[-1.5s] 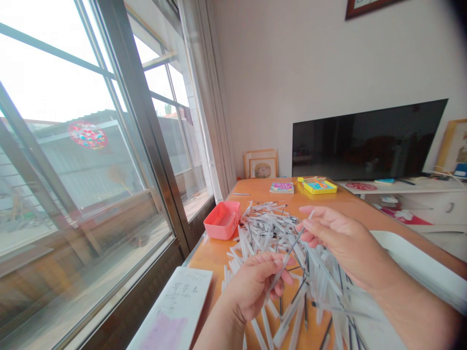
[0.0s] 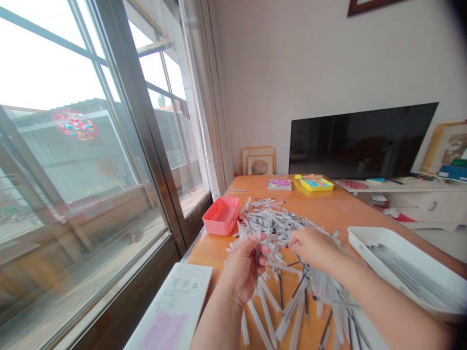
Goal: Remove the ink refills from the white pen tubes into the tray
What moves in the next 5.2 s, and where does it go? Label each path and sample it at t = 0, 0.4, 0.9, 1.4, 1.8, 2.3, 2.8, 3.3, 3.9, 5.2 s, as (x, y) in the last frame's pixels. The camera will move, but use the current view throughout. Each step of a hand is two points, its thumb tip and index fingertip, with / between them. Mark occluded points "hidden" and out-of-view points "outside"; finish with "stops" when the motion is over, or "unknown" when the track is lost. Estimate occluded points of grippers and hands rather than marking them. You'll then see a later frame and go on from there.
translucent white pen tube: (258, 251) (255, 251) (256, 250) (256, 243) (251, 241) (257, 244) (264, 244) (268, 243) (280, 250) (283, 255)
small pen tip: hidden hidden hidden (274, 247) (278, 249) (286, 242) (280, 247) (281, 238) (285, 242) hidden
left hand: (259, 237)/(264, 236) (255, 236)/(260, 235) (257, 237)/(261, 237) (274, 245)/(269, 243) (269, 240)/(264, 250) (275, 246)/(271, 241) (283, 248)/(280, 254) (281, 245)/(283, 255) (287, 255)/(286, 270) (290, 261)/(286, 276)
right hand: (299, 245)/(294, 248) (295, 244)/(290, 246) (290, 243)/(288, 246) (280, 253)/(281, 258) (281, 252)/(284, 258) (285, 246)/(287, 248) (285, 250)/(284, 252) (286, 240)/(281, 242) (291, 243)/(283, 241) (292, 251)/(291, 259)

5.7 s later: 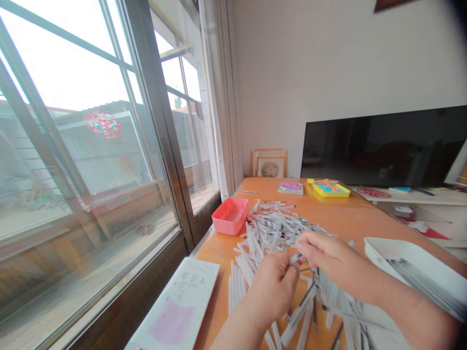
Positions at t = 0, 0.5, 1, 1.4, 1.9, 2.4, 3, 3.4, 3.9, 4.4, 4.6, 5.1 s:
translucent white pen tube: (294, 259) (294, 260) (295, 261) (294, 260) (292, 257) (299, 258) (298, 251) (280, 242) (273, 238) (250, 227) (243, 226) (247, 229)
left hand: (299, 266)/(297, 281) (298, 267)/(295, 281) (298, 269)/(297, 282) (298, 267)/(296, 281) (300, 265)/(301, 281) (302, 261)/(306, 276) (298, 259)/(298, 274) (286, 247)/(286, 259) (278, 241)/(279, 251) (256, 231)/(258, 238) (249, 229)/(253, 235) (251, 230)/(255, 237)
right hand: (298, 247)/(305, 263) (298, 249)/(307, 264) (299, 251)/(310, 268) (298, 249)/(310, 266) (300, 248)/(303, 262) (301, 246)/(307, 260) (303, 235)/(307, 250) (307, 242)/(303, 239) (306, 255)/(304, 255) (283, 255)/(284, 253) (277, 265)/(275, 265) (275, 264)/(274, 271)

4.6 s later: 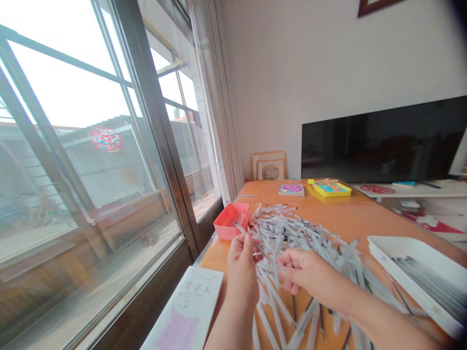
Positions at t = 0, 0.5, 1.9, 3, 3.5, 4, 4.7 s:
translucent white pen tube: (244, 232) (248, 235) (269, 248) hidden hidden hidden hidden
left hand: (250, 235)/(254, 241) (252, 236)/(257, 242) (265, 240)/(270, 248) (274, 242)/(272, 244) (265, 239)/(265, 243) (254, 238)/(255, 242) (261, 243)/(260, 245)
right hand: (279, 270)/(278, 270) (277, 269)/(277, 276) (284, 264)/(287, 272) unknown

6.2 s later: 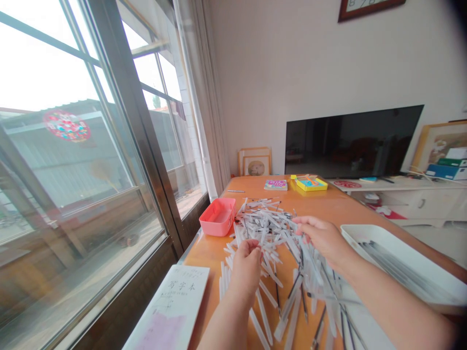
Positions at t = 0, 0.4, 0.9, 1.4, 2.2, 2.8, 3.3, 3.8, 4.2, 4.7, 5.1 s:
translucent white pen tube: (261, 241) (247, 235) (247, 239) (251, 227) (269, 229) (287, 232) (294, 238) (296, 239) (286, 237) (259, 232) (246, 230)
thin black ink refill: hidden hidden hidden hidden (296, 241) (326, 209) (324, 210) (311, 218) (294, 226) hidden hidden
left hand: (262, 250)/(261, 244) (251, 243)/(249, 238) (247, 241)/(245, 238) (259, 232)/(253, 228) (273, 233)/(271, 231) (291, 241)/(294, 240) (295, 246)/(300, 248) (297, 248)/(301, 250) (288, 243)/(292, 243) (263, 232)/(263, 230) (251, 231)/(251, 230)
right hand: (300, 225)/(294, 220) (291, 233)/(291, 235) (281, 279)/(276, 272) (292, 254)/(287, 250) (291, 242)/(284, 239) (320, 206)/(313, 202) (321, 204)/(315, 200) (307, 214)/(302, 212) (311, 212)/(302, 212) (292, 254)/(287, 258) (310, 240)/(303, 241)

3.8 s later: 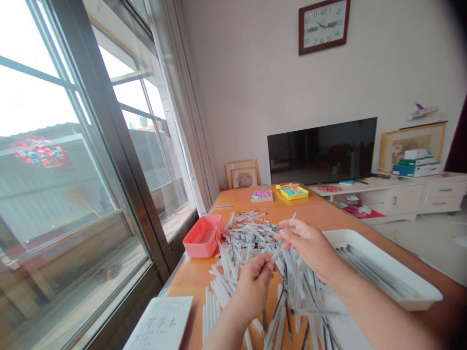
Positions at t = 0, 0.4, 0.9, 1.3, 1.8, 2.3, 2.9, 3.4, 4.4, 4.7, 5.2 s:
translucent white pen tube: (274, 256) (266, 254) (240, 252) (228, 251) (225, 246) (227, 248) (228, 246) (231, 247) (269, 261) (284, 271) (288, 275)
thin black ink refill: (286, 232) (271, 242) hidden hidden hidden hidden hidden hidden hidden hidden hidden
small pen tip: hidden hidden hidden hidden hidden hidden hidden hidden (288, 253) (299, 256) (296, 264)
left hand: (275, 265)/(281, 266) (267, 260)/(272, 260) (243, 251)/(245, 248) (232, 252)/(233, 250) (230, 252)/(231, 250) (232, 256)/(233, 252) (233, 256)/(234, 252) (236, 256)/(237, 254) (271, 270)/(274, 263) (285, 281)/(288, 280) (287, 280)/(292, 286)
right hand: (281, 229)/(279, 227) (284, 227)/(278, 227) (275, 271)/(271, 275) (291, 253)/(285, 254) (266, 253)/(260, 254) unknown

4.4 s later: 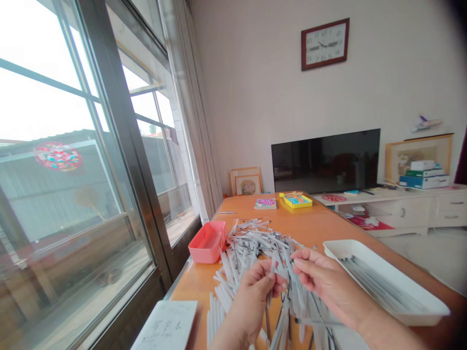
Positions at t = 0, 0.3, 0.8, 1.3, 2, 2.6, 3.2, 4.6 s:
translucent white pen tube: (273, 267) (287, 277) (291, 281) stops
small pen tip: (292, 260) (303, 263) (300, 271) (299, 275) hidden hidden hidden hidden
left hand: (275, 275)/(278, 270) (289, 287)/(292, 287) (291, 286)/(296, 292) (291, 288)/(296, 294) (293, 292)/(296, 299) (294, 291)/(293, 302) (293, 291)/(294, 301) (293, 287)/(296, 300)
right hand: (299, 260)/(293, 259) (308, 263)/(303, 263) (305, 271)/(300, 273) (303, 276)/(299, 279) (302, 279)/(299, 284) (301, 281)/(302, 289) (301, 277)/(313, 292) (300, 268)/(299, 280)

